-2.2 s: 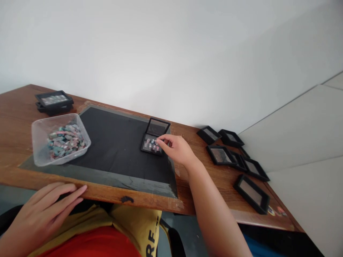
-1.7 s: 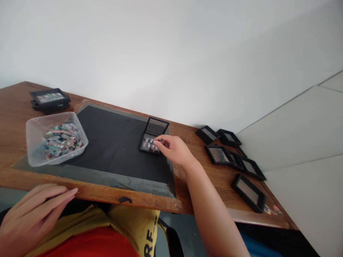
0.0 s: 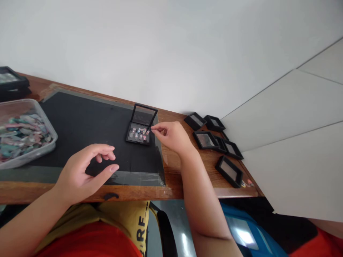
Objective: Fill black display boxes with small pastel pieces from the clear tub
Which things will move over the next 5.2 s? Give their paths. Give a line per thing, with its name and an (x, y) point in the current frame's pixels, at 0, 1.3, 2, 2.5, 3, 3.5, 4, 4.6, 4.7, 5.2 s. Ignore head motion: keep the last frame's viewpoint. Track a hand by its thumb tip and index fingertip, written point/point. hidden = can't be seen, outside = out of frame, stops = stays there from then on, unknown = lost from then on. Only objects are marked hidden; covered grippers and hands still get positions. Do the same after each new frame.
black display box with pastel pieces: (139, 132) (139, 132) (139, 132) (139, 132) (133, 135) (127, 148) stops
left hand: (112, 161)/(113, 150) (110, 157)/(110, 163) (112, 161)/(113, 164) (111, 160)/(113, 163) (117, 157)/(117, 152) (112, 153)/(108, 151) (121, 157)/(114, 138) (119, 154)/(114, 140) stops
right hand: (154, 131)/(150, 130) (148, 139)/(146, 135) (149, 139)/(147, 134) (159, 116)/(162, 109) (149, 118)/(148, 118) (143, 150)/(141, 145) (142, 166)/(141, 155) (141, 167)/(140, 154) (141, 166)/(140, 154) (141, 166)/(137, 136)

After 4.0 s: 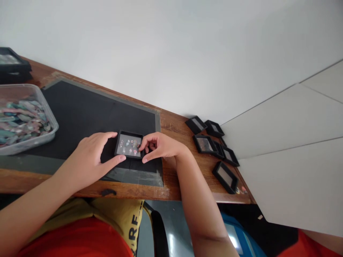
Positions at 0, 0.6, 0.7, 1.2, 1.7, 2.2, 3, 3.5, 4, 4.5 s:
black display box with pastel pieces: (130, 146) (129, 145) (129, 145) (129, 145) (128, 139) (122, 133) (120, 134) (121, 137) (118, 149) (116, 147)
left hand: (121, 153)/(115, 134) (120, 150)/(115, 135) (120, 150)/(115, 136) (120, 150)/(114, 137) (119, 152)/(113, 130) (116, 149)/(112, 131) (113, 144)/(106, 122) (114, 148)/(107, 124) (115, 163)/(107, 127) (114, 160)/(107, 128)
right hand: (142, 165)/(141, 153) (141, 165)/(141, 153) (141, 165)/(141, 153) (140, 164)/(139, 133) (142, 154)/(134, 123) (140, 149)/(135, 113) (130, 155)/(135, 115) (133, 159)/(132, 124) (134, 174)/(125, 129) (123, 168)/(117, 152)

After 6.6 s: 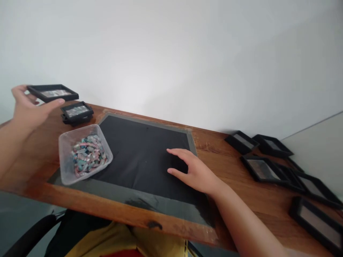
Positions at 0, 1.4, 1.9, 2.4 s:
black display box with pastel pieces: (54, 94) (74, 107) (64, 109) (73, 108)
left hand: (64, 104)/(32, 91) (82, 117)/(60, 104) (67, 119)/(56, 104) (80, 120)/(62, 102)
right hand: (170, 168)/(166, 150) (175, 167)/(173, 150) (175, 169)/(172, 151) (175, 173)/(172, 151)

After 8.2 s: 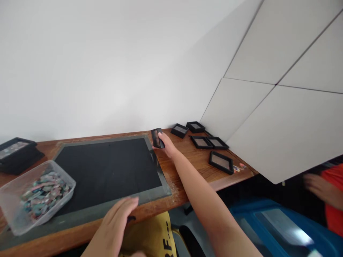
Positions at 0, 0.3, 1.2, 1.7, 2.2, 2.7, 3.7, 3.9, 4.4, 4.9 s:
empty black display box: (158, 138) (150, 148) (141, 146) (132, 146) (137, 148) (138, 147) (138, 147) (138, 146) (141, 142) (134, 145)
left hand: (142, 227)/(139, 192) (148, 158)/(137, 147) (139, 151)/(141, 153) (133, 149)/(133, 152) (138, 153)/(136, 143) (142, 154)/(130, 142) (142, 155)/(128, 147) (139, 152)/(124, 145) (135, 145)/(136, 148) (128, 143)/(128, 145)
right hand: (156, 133)/(153, 134) (155, 133)/(141, 148) (143, 144)/(145, 140) (139, 144)/(138, 145) (136, 148)/(141, 151) (140, 150)/(145, 151) (135, 148)/(142, 153) (135, 146)/(141, 153) (136, 145)/(139, 148) (136, 144)/(140, 157)

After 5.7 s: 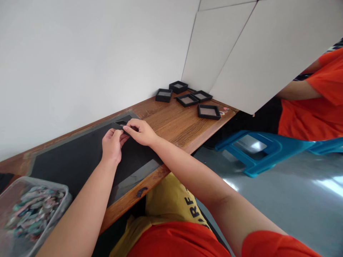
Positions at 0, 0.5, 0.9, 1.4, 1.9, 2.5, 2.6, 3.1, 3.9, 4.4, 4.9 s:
empty black display box: (122, 125) (121, 125) (122, 126) (123, 122) (125, 124) (125, 126) (124, 129) (126, 130) (138, 127) (134, 128) (133, 128)
left hand: (124, 130)/(118, 133) (122, 130)/(116, 133) (123, 129)/(117, 133) (125, 127)/(121, 127) (134, 129)/(129, 132) (133, 132)/(132, 142) (132, 131)/(130, 146) (134, 133)/(129, 151) (127, 135)/(125, 148) (129, 138)/(126, 138) (121, 133)/(120, 128)
right hand: (122, 127)/(127, 133) (121, 130)/(125, 134) (122, 128)/(127, 132) (124, 129)/(129, 130) (132, 131)/(131, 129) (133, 135)/(132, 130) (133, 137)/(131, 132) (139, 138)/(128, 121) (138, 112)/(137, 110) (130, 106)/(131, 111) (143, 93)/(139, 104)

